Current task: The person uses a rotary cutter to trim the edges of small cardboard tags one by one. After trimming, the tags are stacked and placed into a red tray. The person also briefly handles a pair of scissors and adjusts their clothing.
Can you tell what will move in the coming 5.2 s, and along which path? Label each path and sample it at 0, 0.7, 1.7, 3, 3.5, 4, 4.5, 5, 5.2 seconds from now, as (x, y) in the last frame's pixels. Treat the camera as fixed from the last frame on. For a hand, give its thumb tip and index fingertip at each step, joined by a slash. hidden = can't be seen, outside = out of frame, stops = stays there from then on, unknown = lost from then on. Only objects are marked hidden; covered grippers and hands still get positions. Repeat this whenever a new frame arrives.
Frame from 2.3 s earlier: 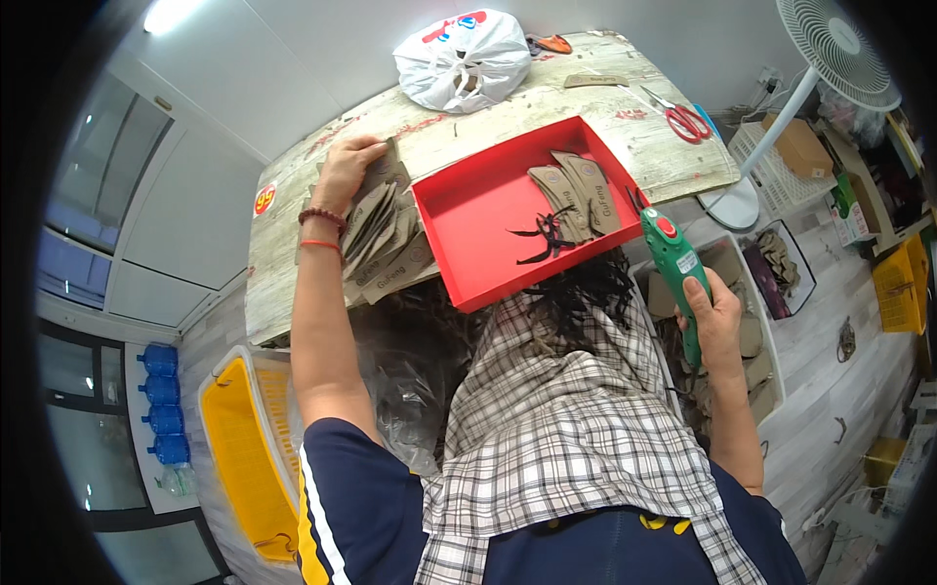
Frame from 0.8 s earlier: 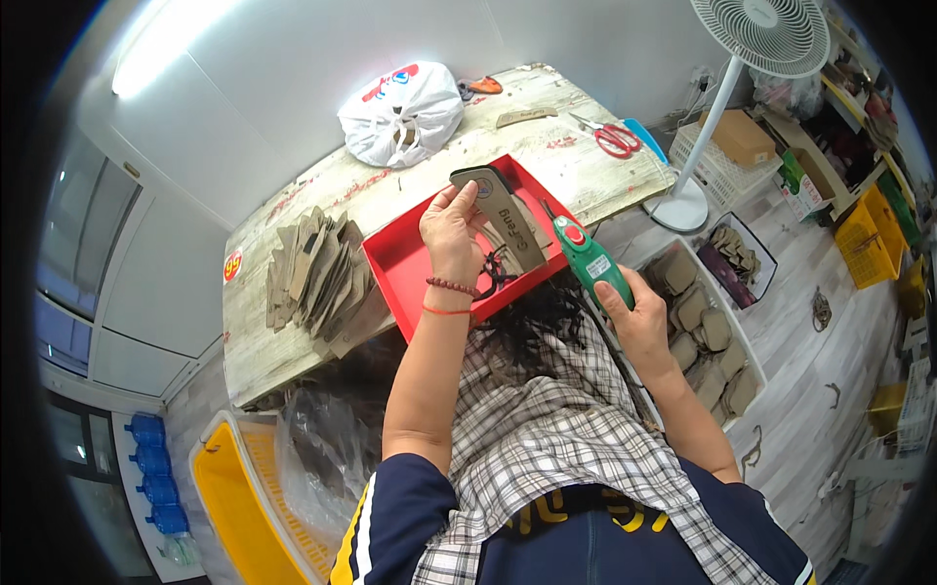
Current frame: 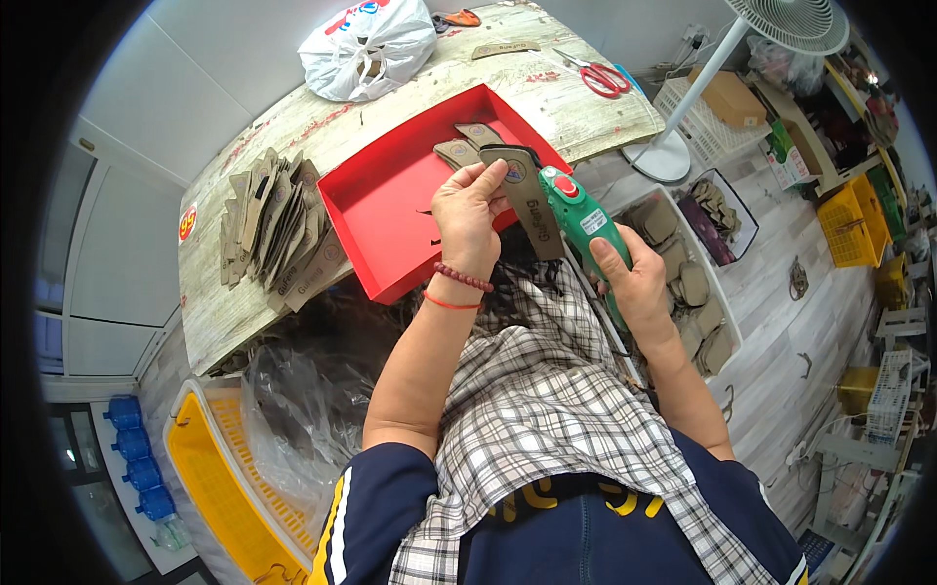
green electric cutter: (589, 227) (590, 230) (546, 232) (600, 239) (598, 240) (572, 222) (580, 228) stops
brown GuFeng tag: (529, 199) (501, 202) (388, 194) hidden hidden hidden hidden hidden hidden
brown GuFeng tag: hidden hidden (473, 169) (473, 169) (472, 159) (492, 173) (522, 190) (503, 199) (493, 201)
left hand: (498, 162)/(497, 162) (509, 164)/(510, 163) (423, 173)/(423, 174) (433, 146)/(412, 132) (448, 143)/(442, 132) (453, 136)/(456, 130) (489, 157)/(493, 154) (499, 166)/(501, 162) (499, 164)/(501, 160)
right hand: (595, 242)/(593, 233) (600, 247)/(598, 238) (559, 252)/(557, 235) (615, 256)/(607, 249) (609, 253)/(605, 250) (580, 245)/(586, 230) (590, 248)/(589, 236) stops

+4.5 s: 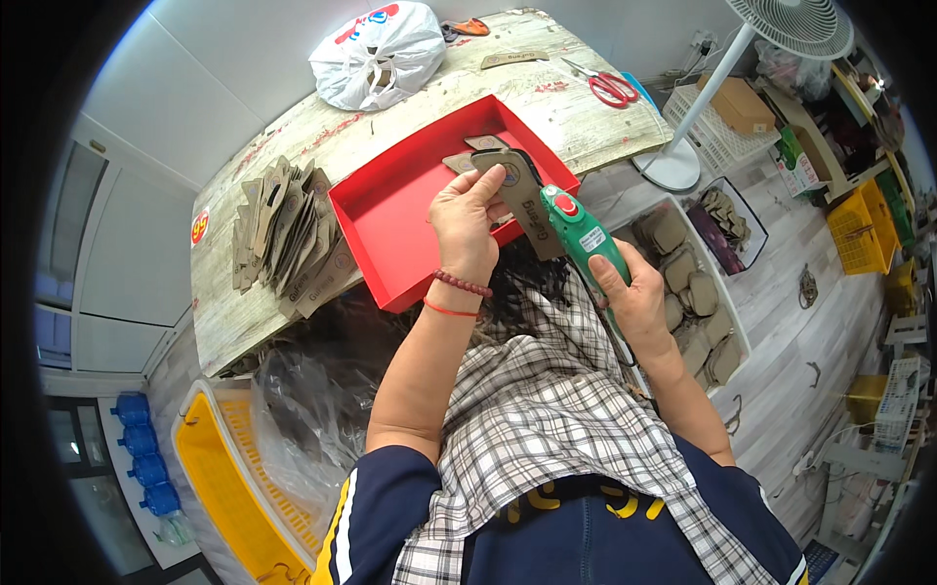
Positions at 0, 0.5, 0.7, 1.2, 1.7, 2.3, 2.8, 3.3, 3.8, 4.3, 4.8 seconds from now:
green electric cutter: (584, 238) (588, 238) (588, 240) (589, 237) (588, 236) (614, 248) (594, 245) (585, 243) (563, 236) (571, 242) (578, 238)
brown GuFeng tag: (527, 202) (509, 210) (499, 212) (501, 231) (496, 214) hidden hidden hidden hidden hidden hidden
brown GuFeng tag: hidden hidden hidden hidden hidden (482, 184) (489, 179) (456, 198) (479, 186) (501, 199) (515, 209)
left hand: (496, 169)/(500, 165) (506, 178)/(508, 173) (505, 175)/(507, 172) (523, 200)/(525, 197) (512, 200)/(512, 198) (359, 155)/(344, 144) (466, 162)/(451, 151) (437, 169)/(435, 158) (435, 161)/(432, 152) (476, 171)/(478, 162) (492, 181)/(498, 178)
right hand: (593, 259)/(594, 246) (599, 257)/(596, 246) (598, 259)/(597, 251) (601, 256)/(598, 247) (603, 257)/(598, 245) (627, 261)/(618, 256) (605, 259)/(599, 257) (597, 260)/(592, 256) (573, 255)/(574, 245) (581, 264)/(584, 250) (586, 259)/(585, 247)

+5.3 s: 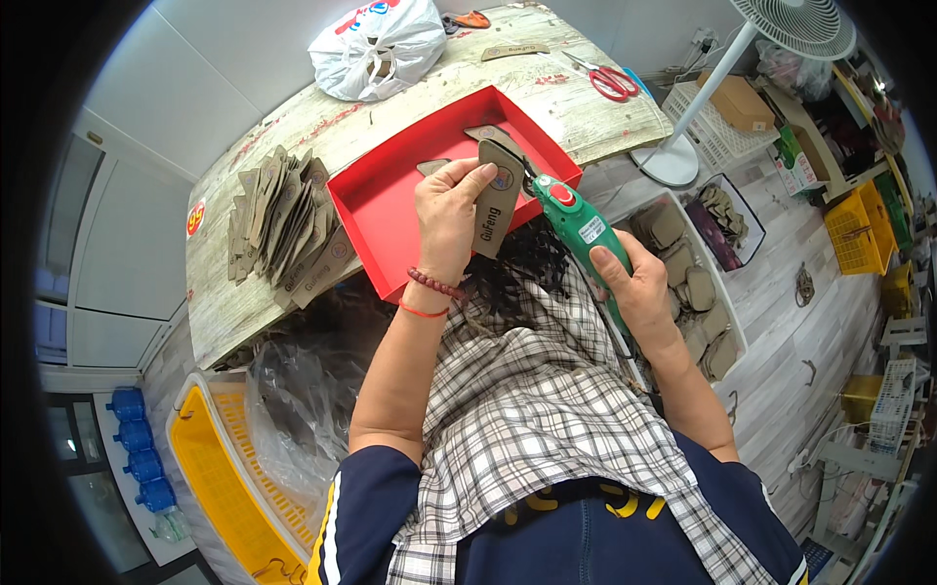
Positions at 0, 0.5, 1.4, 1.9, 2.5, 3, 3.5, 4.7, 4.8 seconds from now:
green electric cutter: (583, 230) (586, 228) (599, 237) (575, 222) (587, 220) (587, 226) (588, 223) (599, 223) (594, 213)
brown GuFeng tag: (496, 202) (502, 213) (409, 179) stops
brown GuFeng tag: (433, 168) (433, 168) (460, 197) (499, 171) (532, 196) (494, 195) (483, 211) (403, 198) (403, 198)
left hand: (492, 167)/(497, 162) (509, 177)/(513, 176) (443, 179)/(429, 157) (459, 134)/(469, 130) (502, 155)/(511, 154) (505, 158)/(511, 160) (508, 187)/(512, 185) (475, 105)/(471, 99) (474, 99)/(475, 95)
right hand: (595, 250)/(590, 241) (598, 249)/(592, 242) (610, 250)/(602, 247) (584, 244)/(589, 229) (597, 241)/(594, 231) (599, 247)/(594, 235) (600, 245)/(595, 233) (606, 240)/(602, 234) (602, 232)/(600, 224)

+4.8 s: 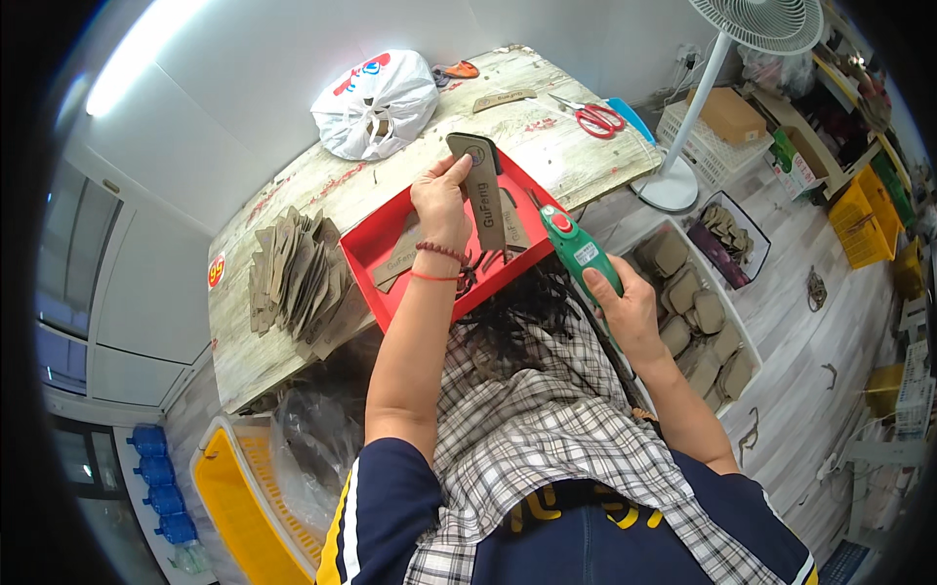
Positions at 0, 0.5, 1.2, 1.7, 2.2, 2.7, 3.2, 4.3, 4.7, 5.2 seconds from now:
green electric cutter: (581, 256) (577, 261) (585, 264) (584, 256) (593, 261) (601, 270) (590, 263) stops
brown GuFeng tag: (483, 192) (513, 225) (496, 237) (505, 243) (435, 229) (398, 244) stops
brown GuFeng tag: (511, 221) (511, 221) (511, 221) (511, 221) (511, 221) (508, 222) (504, 217) (531, 235) (505, 236) (508, 246)
left hand: (464, 158)/(465, 154) (493, 195)/(495, 191) (498, 202)/(504, 198) (510, 217)/(516, 216) (450, 208)/(448, 211) (503, 212)/(485, 191) (491, 200)/(476, 189) (509, 203)/(514, 203) (510, 202)/(515, 200) (522, 226)/(523, 225)
right hand: (589, 274)/(590, 265) (586, 280)/(586, 271) (593, 282)/(590, 274) (595, 276)/(590, 267) (603, 278)/(597, 272) (612, 282)/(606, 280) (601, 276)/(599, 273) stops

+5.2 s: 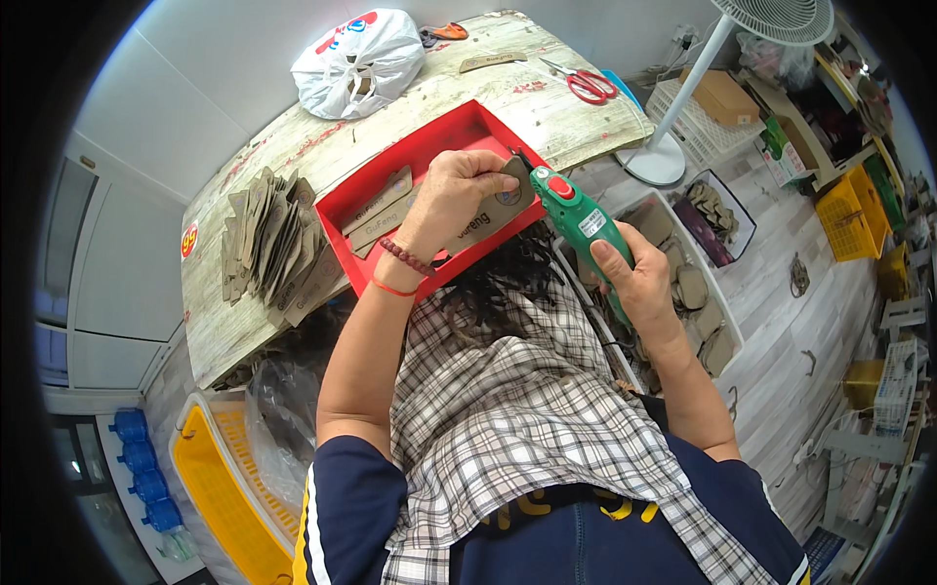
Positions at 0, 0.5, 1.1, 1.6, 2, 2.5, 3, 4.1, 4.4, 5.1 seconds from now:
green electric cutter: (583, 222) (578, 225) (615, 255) (622, 228) (583, 118) (516, 92) (527, 89) (539, 96) stops
red tray: (433, 206) (433, 206) (433, 206) (433, 206) (433, 206) (435, 196) (394, 165) (424, 144) stops
brown GuFeng tag: (495, 205) (483, 198) (344, 155) stops
bunch of black trimmings: (456, 230) (456, 230) (456, 230) (487, 197) (466, 179) (445, 178) (370, 135) hidden hidden hidden
black trimming strip: hidden hidden hidden hidden hidden hidden (414, 197) (409, 175) (388, 316) hidden
thick stack of brown tags: (283, 241) (283, 241) (283, 241) (283, 241) (283, 241) (283, 241) (283, 241) (293, 234) (304, 224) (314, 208)
left hand: (511, 184)/(512, 184) (498, 184)/(494, 186) (413, 264)/(438, 203) (474, 237)/(521, 202) (476, 240)/(500, 233) (473, 245)/(478, 240) (423, 169)/(426, 159) (303, 288)/(256, 227) (324, 268)/(282, 214) (282, 203)/(250, 209)
right hand: (595, 245)/(590, 232) (592, 247)/(588, 233) (626, 270)/(618, 264) (632, 239)/(627, 239) (581, 126)/(601, 119) (510, 103)/(532, 93) (531, 100)/(558, 71) (401, 185)/(412, 183) (384, 319)/(391, 315) (331, 205)/(369, 203)

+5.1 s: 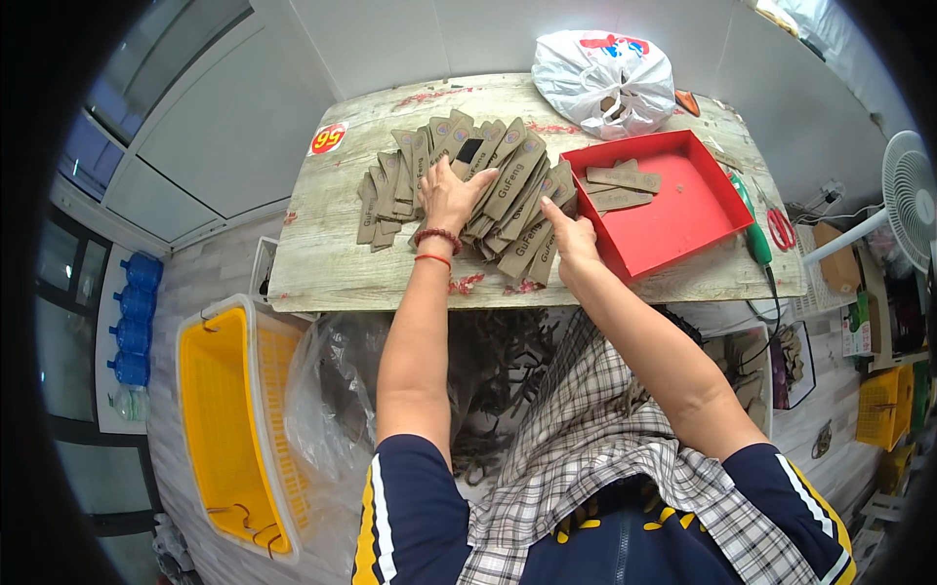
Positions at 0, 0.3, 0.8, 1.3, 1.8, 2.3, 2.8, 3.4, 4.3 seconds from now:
thick stack of brown tags: (505, 190) (508, 197) (504, 192) (523, 147) (654, 170) (652, 185) (660, 187) stops
small bunch of brown tags: hidden hidden hidden hidden (581, 178) (581, 178) (535, 192) (519, 194) (525, 193)
left hand: (501, 174)/(448, 154) (514, 173)/(470, 169) (512, 177)/(476, 160) (537, 127)/(519, 116) (671, 162)/(645, 136) (593, 131)/(583, 121) (500, 241)/(481, 185) (503, 177)/(505, 178) (525, 228)/(523, 210)
right hand: (544, 205)/(566, 219) (530, 188)/(544, 208) (516, 176)/(550, 196) (562, 125)/(544, 142) (682, 160)/(671, 173) (682, 181)/(725, 185) (546, 222)/(546, 186) (548, 205)/(556, 193) (553, 233)/(554, 216)

